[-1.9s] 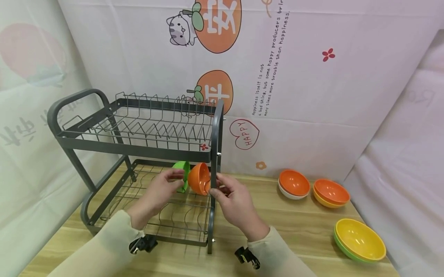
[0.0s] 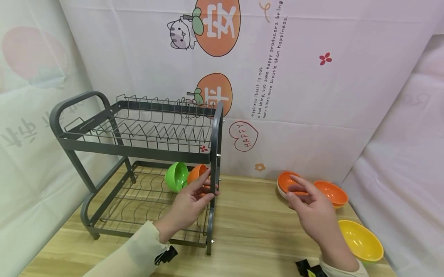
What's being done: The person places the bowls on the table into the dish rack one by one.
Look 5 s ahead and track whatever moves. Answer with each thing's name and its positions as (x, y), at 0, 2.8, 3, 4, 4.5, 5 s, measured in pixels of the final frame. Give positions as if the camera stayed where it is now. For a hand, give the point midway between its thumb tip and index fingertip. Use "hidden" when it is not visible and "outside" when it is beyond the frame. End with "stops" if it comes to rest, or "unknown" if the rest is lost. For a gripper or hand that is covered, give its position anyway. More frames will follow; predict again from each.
yellow plastic bowl: (362, 241) (356, 239) (357, 237) (311, 221) (274, 218) (255, 225)
left hand: (217, 182) (218, 182) (218, 182) (218, 181) (218, 181) (217, 193)
right hand: (292, 183) (386, 246) (386, 244) (329, 219) (291, 213) (273, 217)

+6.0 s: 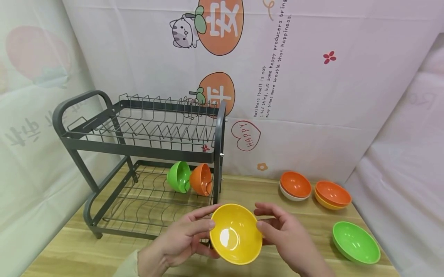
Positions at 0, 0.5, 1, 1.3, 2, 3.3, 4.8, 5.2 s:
yellow plastic bowl: (236, 233) (203, 232) (197, 236) (189, 229) (148, 183) (158, 174) stops
left hand: (225, 214) (196, 213) (189, 217) (181, 213) (148, 176) (162, 166) (157, 167) (155, 167)
right hand: (257, 213) (233, 190) (218, 178) stops

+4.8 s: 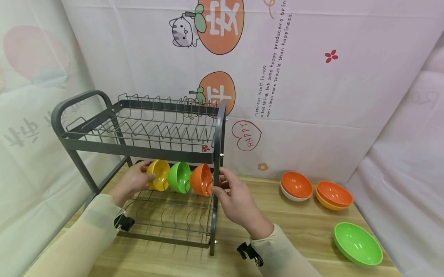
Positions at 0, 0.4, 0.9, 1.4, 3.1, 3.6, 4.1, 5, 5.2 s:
green plastic bowl: (358, 244) (358, 244) (358, 244) (358, 244) (358, 244) (358, 244) (356, 244) (337, 228) (326, 222)
left hand: (157, 168) (155, 168) (157, 166) (194, 174) (221, 180) stops
right hand: (215, 181) (215, 180) (221, 180) (262, 190) unknown

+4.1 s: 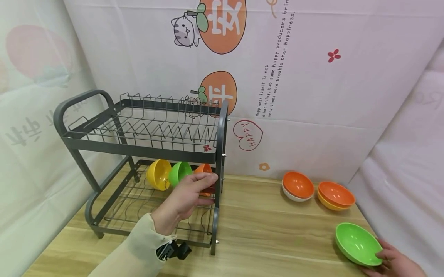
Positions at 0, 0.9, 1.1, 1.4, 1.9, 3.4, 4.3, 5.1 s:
green plastic bowl: (359, 245) (340, 229) (330, 223) (310, 219) (276, 217) (252, 224) (195, 217) (149, 189)
left hand: (223, 180) (223, 180) (223, 180) (224, 180) (220, 180) (238, 212) (183, 204) (143, 181)
right hand: (383, 250) (358, 231) (349, 222) (328, 214) (293, 209) (268, 214) (224, 181) (218, 181)

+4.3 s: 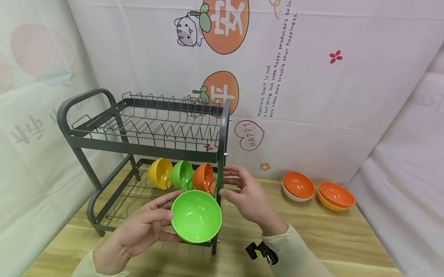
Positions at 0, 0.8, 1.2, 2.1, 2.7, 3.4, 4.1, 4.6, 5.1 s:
green plastic bowl: (196, 216) (151, 188) (133, 175) (142, 172) (144, 171) (143, 171) stops
left hand: (185, 203) (145, 180) (139, 168) (146, 165) (143, 164) unknown

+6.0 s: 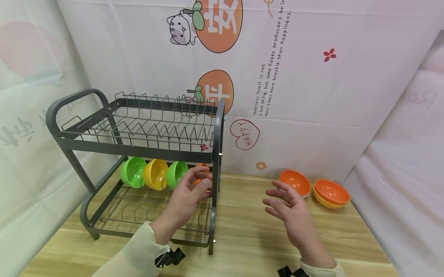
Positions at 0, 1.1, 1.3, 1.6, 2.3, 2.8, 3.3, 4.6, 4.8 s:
orange plastic bowl: (332, 192) (332, 192) (332, 192) (332, 192) (330, 191) (331, 195) (332, 197) (326, 195) (313, 197)
right hand: (275, 189) (365, 183) (367, 186) (363, 190) (349, 195) (352, 198) (352, 197) (341, 198) (327, 199)

